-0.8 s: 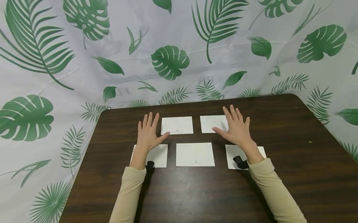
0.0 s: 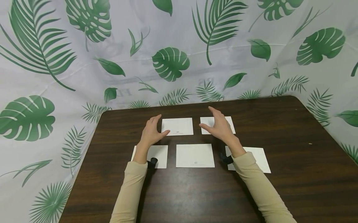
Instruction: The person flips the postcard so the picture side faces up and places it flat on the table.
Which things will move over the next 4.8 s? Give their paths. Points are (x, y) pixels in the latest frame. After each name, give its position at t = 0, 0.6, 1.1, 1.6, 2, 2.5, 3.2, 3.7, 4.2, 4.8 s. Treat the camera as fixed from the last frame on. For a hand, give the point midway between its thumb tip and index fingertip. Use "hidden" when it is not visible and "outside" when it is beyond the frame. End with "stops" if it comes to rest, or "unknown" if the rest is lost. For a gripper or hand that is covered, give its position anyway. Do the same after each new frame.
right hand: (206, 116) (195, 117) (188, 118) (186, 121) (187, 122) (188, 123) (188, 123) (190, 122) stops

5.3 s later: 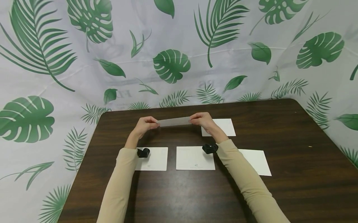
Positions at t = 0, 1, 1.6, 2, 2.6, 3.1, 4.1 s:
left hand: (160, 124) (161, 125) (162, 127) (162, 127) (163, 127) (164, 128) (169, 124)
right hand: (192, 120) (192, 121) (191, 124) (191, 126) (191, 126) (191, 127) (195, 123)

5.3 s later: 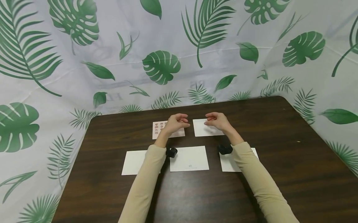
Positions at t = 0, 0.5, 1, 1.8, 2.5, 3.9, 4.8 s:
left hand: (190, 121) (198, 122) (199, 121) (199, 122) (199, 123) (198, 124) (197, 127)
right hand: (207, 119) (214, 119) (216, 120) (220, 121) (221, 122) (225, 125) (229, 126)

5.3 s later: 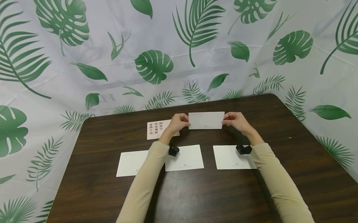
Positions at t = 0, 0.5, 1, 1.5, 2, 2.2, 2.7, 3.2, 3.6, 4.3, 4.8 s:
left hand: (191, 123) (191, 121) (192, 121) (192, 124) (192, 126) (193, 126) (193, 126) (192, 126) (186, 124) (171, 126) (158, 130)
right hand: (224, 121) (224, 118) (224, 118) (221, 120) (220, 122) (219, 122) (219, 123) (219, 121) (213, 120) (191, 125) (174, 132)

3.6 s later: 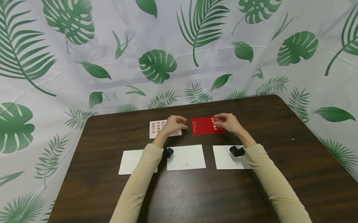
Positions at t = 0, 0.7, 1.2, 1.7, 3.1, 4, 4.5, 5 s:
left hand: (188, 124) (173, 125) (161, 130) (145, 135) (126, 152) stops
right hand: (216, 120) (194, 125) (176, 131) (163, 140) (152, 154) (155, 154) stops

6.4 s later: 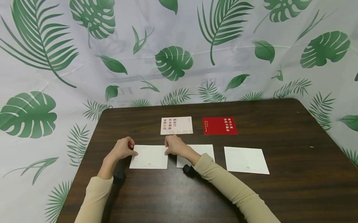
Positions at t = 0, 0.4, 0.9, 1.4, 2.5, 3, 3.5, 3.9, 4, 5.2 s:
blue postcard with white lettering: (149, 157) (149, 156) (148, 156) (145, 153) (142, 148) (145, 150) (145, 152) stops
left hand: (137, 150) (137, 150) (136, 149) (133, 147) (129, 148) (131, 150) (132, 152) (132, 152) (132, 151) (154, 145)
right hand: (167, 151) (167, 151) (167, 152) (165, 151) (162, 146) (162, 152) (163, 153) (162, 153) (162, 153) (176, 145)

